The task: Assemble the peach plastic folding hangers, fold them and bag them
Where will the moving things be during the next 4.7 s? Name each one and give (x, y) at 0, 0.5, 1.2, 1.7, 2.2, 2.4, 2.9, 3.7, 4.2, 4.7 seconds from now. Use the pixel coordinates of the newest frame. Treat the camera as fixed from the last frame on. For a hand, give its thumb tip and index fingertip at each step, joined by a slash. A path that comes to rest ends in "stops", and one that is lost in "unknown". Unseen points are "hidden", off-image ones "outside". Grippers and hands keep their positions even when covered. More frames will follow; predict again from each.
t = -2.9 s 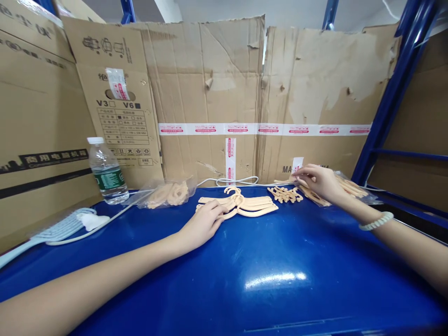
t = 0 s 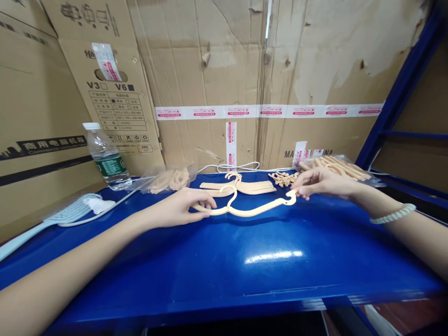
peach plastic hanger body: (236, 188) (236, 188) (236, 188) (236, 188) (236, 188) (236, 189) (236, 189) (235, 188) (237, 180) (236, 178)
peach hanger end piece: (294, 193) (307, 210) (304, 207) stops
peach hanger end piece: hidden hidden hidden hidden hidden hidden hidden hidden (290, 172) (282, 167)
left hand: (208, 214)/(216, 211) (207, 210)/(207, 212) (201, 209)/(201, 211) (202, 203)/(203, 204) (198, 195)/(208, 191) (202, 196)/(210, 191) (203, 192)/(209, 188) (204, 197)/(209, 198) (204, 193)/(207, 193) (204, 197)/(208, 198)
right hand: (299, 191)/(293, 189) (305, 210)/(307, 210) (303, 210)/(305, 207) (293, 197)/(303, 202) (288, 185)/(297, 191) (292, 179)/(290, 177) (288, 185)/(285, 181) (287, 181)/(284, 182) (290, 173)/(288, 176) (296, 174)/(297, 169)

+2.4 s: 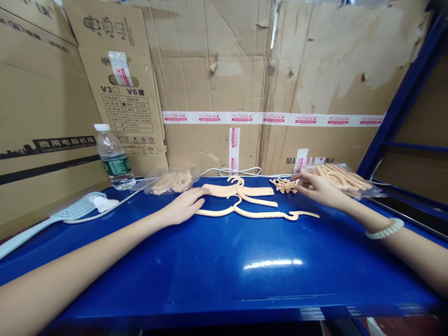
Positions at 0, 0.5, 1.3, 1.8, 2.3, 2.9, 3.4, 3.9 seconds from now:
peach plastic hanger body: (237, 193) (238, 193) (237, 192) (238, 185) (238, 183) (239, 185) (239, 189) (241, 189)
peach hanger end piece: hidden hidden hidden (289, 179) (282, 174) (299, 179) (294, 182) hidden
right hand: (293, 186)/(291, 184) (289, 191)/(286, 187) (288, 187)/(285, 188) (291, 180)/(289, 182) (297, 181)/(298, 176) (286, 190)/(289, 189) (284, 196)/(290, 194) unknown

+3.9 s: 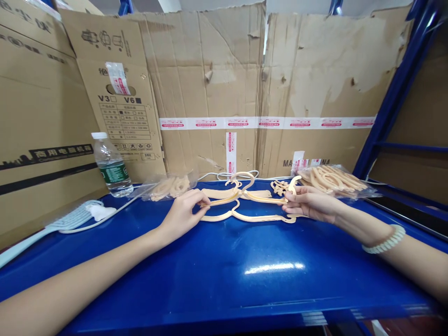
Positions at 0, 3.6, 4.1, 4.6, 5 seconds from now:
peach plastic hanger body: (239, 193) (232, 219) stops

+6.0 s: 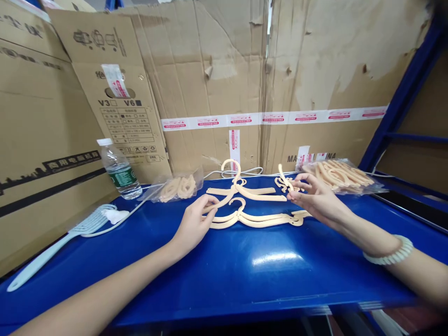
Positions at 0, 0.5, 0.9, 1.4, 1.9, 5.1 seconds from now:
peach plastic hanger body: (234, 189) (238, 195) (241, 201) (241, 203) (236, 191) (248, 219)
peach hanger end piece: (285, 180) (293, 188) (290, 191) (298, 187) (308, 180) (319, 218)
right hand: (290, 193)/(294, 180) (285, 201)/(288, 200) (286, 208)/(291, 207) (284, 206)/(292, 204) (290, 187)/(289, 190) (293, 192)/(292, 198)

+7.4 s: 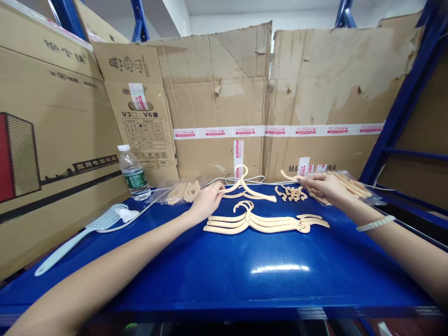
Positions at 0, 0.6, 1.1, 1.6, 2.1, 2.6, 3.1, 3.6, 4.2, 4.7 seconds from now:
peach plastic hanger body: (241, 183) (243, 197) (243, 202) (244, 204) (245, 200) (246, 201) (249, 234) (252, 230) (253, 223) (253, 223)
peach hanger end piece: hidden (286, 187) (297, 186) (293, 194) (303, 188) (310, 184) (313, 222) (316, 223) (315, 219) (318, 223)
left hand: (222, 192)/(225, 192) (224, 211)/(231, 209) (222, 212)/(228, 212) (224, 212)/(229, 214) (226, 213)/(231, 214) (224, 212)/(225, 215) (226, 235)/(224, 241) (224, 233)/(225, 238) (224, 226)/(228, 229) (222, 226)/(227, 226)

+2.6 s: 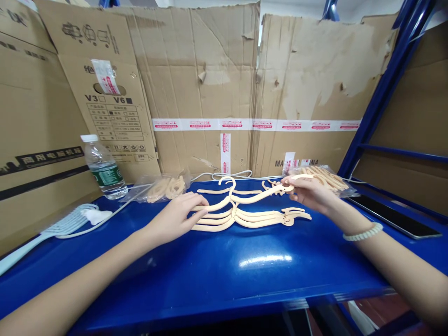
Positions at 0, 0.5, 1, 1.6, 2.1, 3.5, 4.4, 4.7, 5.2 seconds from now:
peach plastic hanger body: (231, 197) (234, 232) (237, 227) (238, 220) stops
peach hanger end piece: (295, 178) (297, 217) (299, 217) (298, 213) (301, 217) (300, 218) (299, 214) stops
left hand: (208, 211)/(208, 213) (209, 234)/(207, 240) (208, 232)/(209, 237) (208, 225)/(212, 227) (206, 225)/(212, 225) (196, 224)/(198, 227) (199, 226)/(200, 223) (198, 227)/(200, 224) (200, 217)/(200, 218)
right hand: (286, 182)/(282, 184) (295, 216)/(291, 217) (297, 221)/(297, 220) (295, 217)/(298, 214) (286, 204)/(293, 206) (293, 223)/(297, 215) (282, 207)/(287, 207) (282, 191)/(287, 195) (284, 184)/(289, 189)

